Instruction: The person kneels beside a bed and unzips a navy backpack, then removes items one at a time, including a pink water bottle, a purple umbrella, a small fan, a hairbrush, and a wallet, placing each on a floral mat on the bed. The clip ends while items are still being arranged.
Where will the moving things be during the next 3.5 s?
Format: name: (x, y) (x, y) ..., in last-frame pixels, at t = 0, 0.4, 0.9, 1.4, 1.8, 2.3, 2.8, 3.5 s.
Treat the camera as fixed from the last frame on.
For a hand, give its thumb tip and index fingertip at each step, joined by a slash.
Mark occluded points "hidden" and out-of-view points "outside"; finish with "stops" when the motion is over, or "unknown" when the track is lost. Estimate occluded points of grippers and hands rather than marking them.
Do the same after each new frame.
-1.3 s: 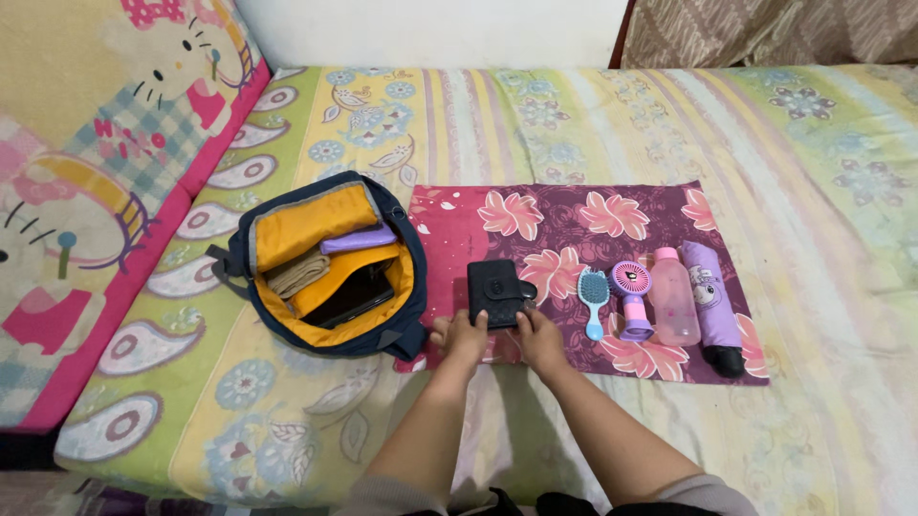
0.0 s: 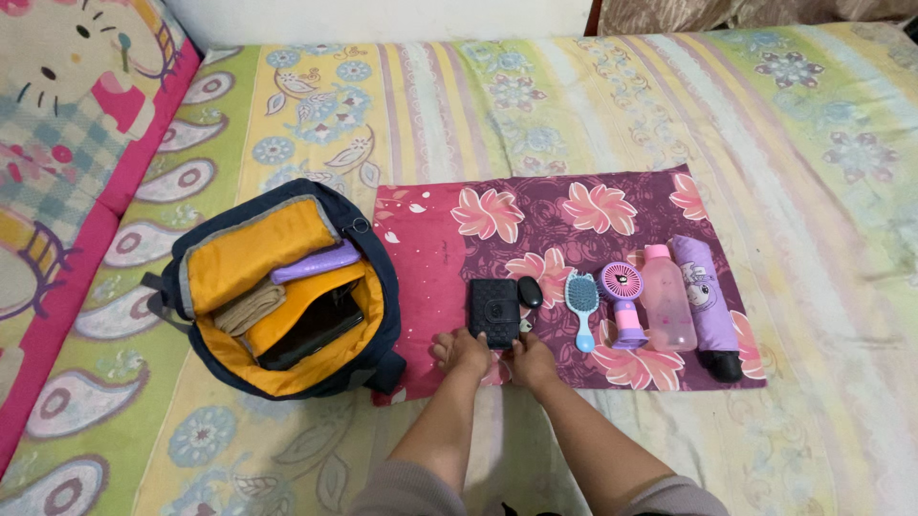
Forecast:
left hand: (484, 335)/(464, 332) (482, 338)/(460, 329) (510, 330)/(480, 304) (543, 273)/(521, 235) (538, 263)/(514, 222) (427, 286)/(387, 252) (331, 328)/(282, 303) (254, 356)/(211, 342)
right hand: (513, 342)/(515, 340) (510, 344)/(517, 339) (536, 326)/(542, 317) (561, 266)/(577, 242) (562, 255)/(578, 227) (448, 274)/(459, 236) (346, 318)/(350, 278) (256, 349)/(255, 312)

